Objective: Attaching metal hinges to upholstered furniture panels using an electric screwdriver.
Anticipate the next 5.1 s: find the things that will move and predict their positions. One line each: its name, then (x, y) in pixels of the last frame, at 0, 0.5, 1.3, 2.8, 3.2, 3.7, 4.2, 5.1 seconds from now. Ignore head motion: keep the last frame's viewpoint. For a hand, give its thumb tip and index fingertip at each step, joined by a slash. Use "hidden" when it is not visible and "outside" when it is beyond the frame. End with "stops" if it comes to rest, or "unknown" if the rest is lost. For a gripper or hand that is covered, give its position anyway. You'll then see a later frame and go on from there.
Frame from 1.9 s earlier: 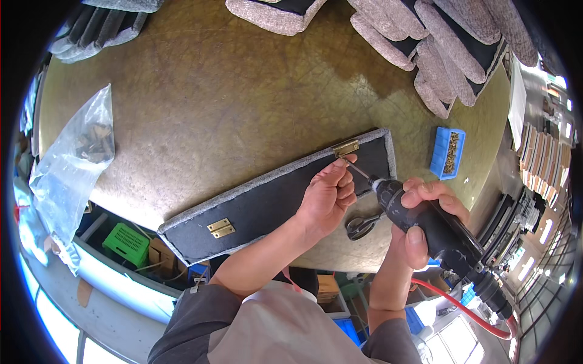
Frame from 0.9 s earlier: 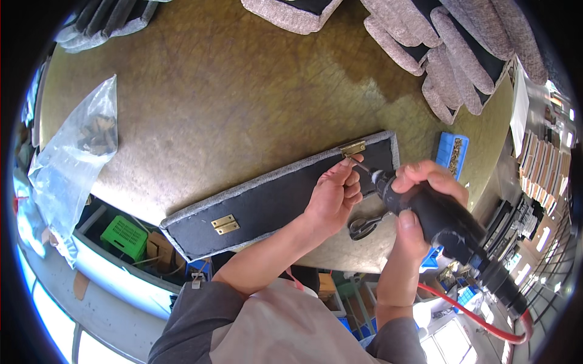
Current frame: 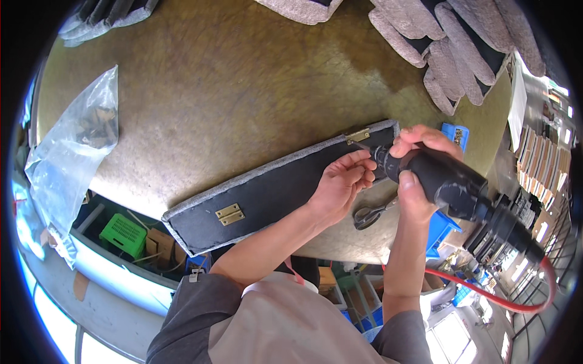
black electric screwdriver with red cord: (445, 182) (453, 239) (340, 330) (307, 299) (253, 257) (248, 250) (248, 254) (212, 312)
brass hinge: (230, 214) (230, 214) (230, 214) (201, 203) (192, 196) (193, 196) (199, 190) (204, 192)
left hand: (365, 169)/(371, 156) (351, 172)/(359, 180) (236, 237)/(245, 240) (200, 204)/(200, 192) (189, 192)/(192, 185) (193, 192)/(196, 188) (196, 187)/(197, 187) (202, 191)/(204, 191)
right hand: (401, 176)/(433, 139) (450, 249)/(476, 216) (333, 336)/(359, 315) (315, 309)/(330, 284) (253, 267)/(258, 238) (246, 256)/(252, 231) (244, 263)/(251, 237) (204, 309)/(220, 300)

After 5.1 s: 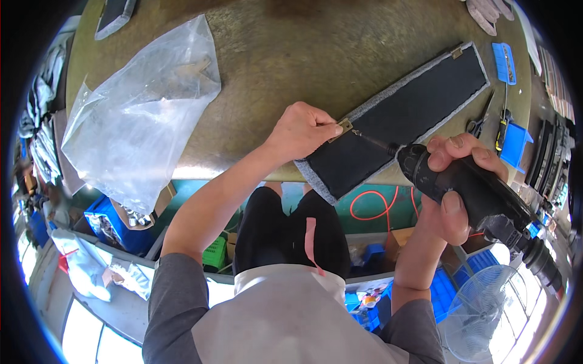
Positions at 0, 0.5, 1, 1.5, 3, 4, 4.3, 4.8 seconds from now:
black electric screwdriver with red cord: (472, 193) (466, 177) (453, 140) (432, 136) (454, 221) (453, 222) (453, 220) (454, 226)
left hand: (336, 130)/(334, 132) (337, 130)/(334, 132) (336, 127)/(325, 132) (339, 127)/(331, 138) (316, 180)/(326, 171) (328, 191)/(336, 185) (328, 198)/(335, 193) (334, 193)/(339, 193)
right hand: (449, 208)/(487, 156) (438, 183)/(476, 134) (398, 146)/(419, 81) (384, 155)/(396, 84) (460, 237)/(476, 196) (459, 235)/(474, 196) (459, 235)/(473, 194) (464, 247)/(484, 199)

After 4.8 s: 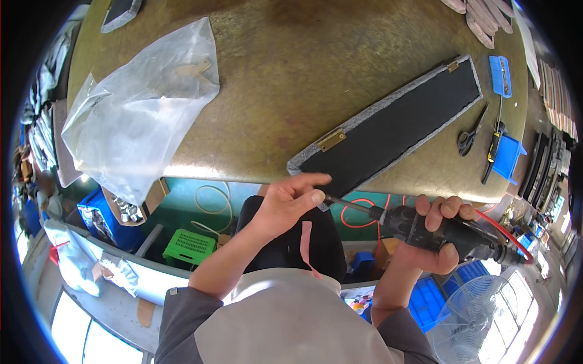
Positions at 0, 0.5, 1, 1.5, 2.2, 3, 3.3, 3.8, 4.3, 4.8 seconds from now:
black electric screwdriver with red cord: (439, 234) (430, 221) (418, 206) (414, 205) (395, 202) (395, 210) (434, 192) (436, 219) (413, 191) (397, 182)
left hand: (322, 198)/(327, 199) (305, 167)/(295, 162) (310, 170)/(297, 163) (309, 171)/(298, 164) (311, 168)/(299, 166) (310, 167)/(298, 163) (313, 157)/(303, 145) (319, 140)/(316, 141) (321, 142)/(319, 138) (322, 146)/(319, 140)
right hand: (449, 254)/(470, 209) (410, 233)/(454, 184) (387, 213)/(429, 164) (380, 215)/(422, 166) (349, 205)/(378, 150) (344, 194)/(365, 162) (430, 197)/(451, 157) (434, 227)/(446, 196) (412, 198)/(410, 169) (395, 189)/(390, 163)

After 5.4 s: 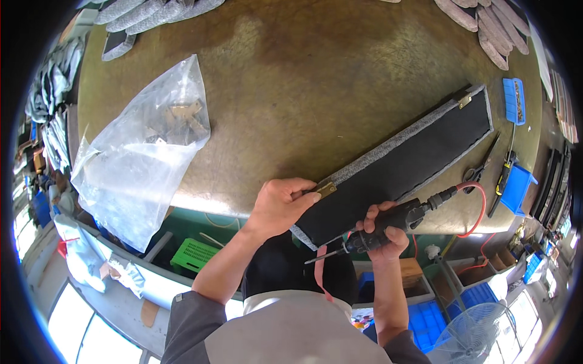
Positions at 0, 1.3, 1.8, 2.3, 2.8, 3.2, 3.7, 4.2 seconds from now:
black electric screwdriver with red cord: (390, 224) (389, 224) (410, 259) (437, 261) (450, 261) (439, 274) (436, 280) (464, 233)
long grey upholstered panel with black backing: (403, 166) (405, 169) (405, 169) (420, 160) (391, 165) (398, 155) stops
left hand: (314, 196)/(313, 189) (305, 206)/(313, 192) (276, 204)/(281, 192) (290, 215)/(275, 204) (294, 220)/(288, 220) (267, 214)/(269, 199) (335, 213)/(332, 208) (510, 113)/(505, 108)
right hand: (392, 231)/(384, 206) (387, 228)/(381, 203) (412, 263)/(415, 239) (447, 262)/(448, 244) (466, 260)/(463, 244) (454, 276)/(455, 259) (446, 282)/(448, 269) (471, 231)/(471, 221)

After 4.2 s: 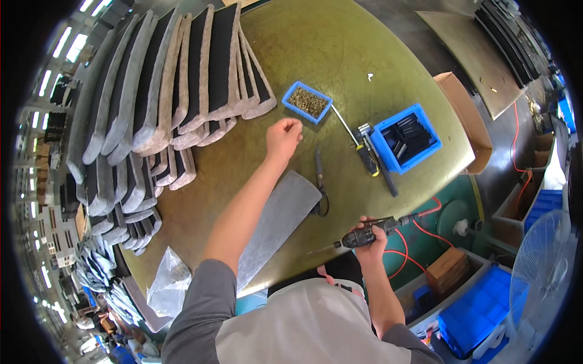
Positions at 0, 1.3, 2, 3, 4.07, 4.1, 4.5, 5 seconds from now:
black electric screwdriver with red cord: (368, 234) (385, 228) (381, 222) (363, 206) (354, 182) stops
long grey upholstered panel with black backing: (273, 223) (273, 223) (273, 223) (264, 227) (255, 243) (254, 245) (252, 254) (248, 231)
brass hinge: hidden hidden hidden hidden (262, 314) (262, 312) (247, 305) (238, 270)
left hand: (302, 125)/(301, 124) (342, 89)/(340, 95) (341, 139)/(340, 137) (277, 247)/(259, 215) (249, 286)/(254, 266) (247, 286)/(262, 269) (247, 307)/(257, 295) (238, 281)/(243, 278)
right hand: (374, 228)/(371, 218) (390, 228)/(385, 220) (395, 220)/(383, 214) (383, 202)/(360, 198) (288, 218)/(283, 223) (286, 220)/(281, 225) (261, 238)/(261, 239) (255, 218)/(256, 216)

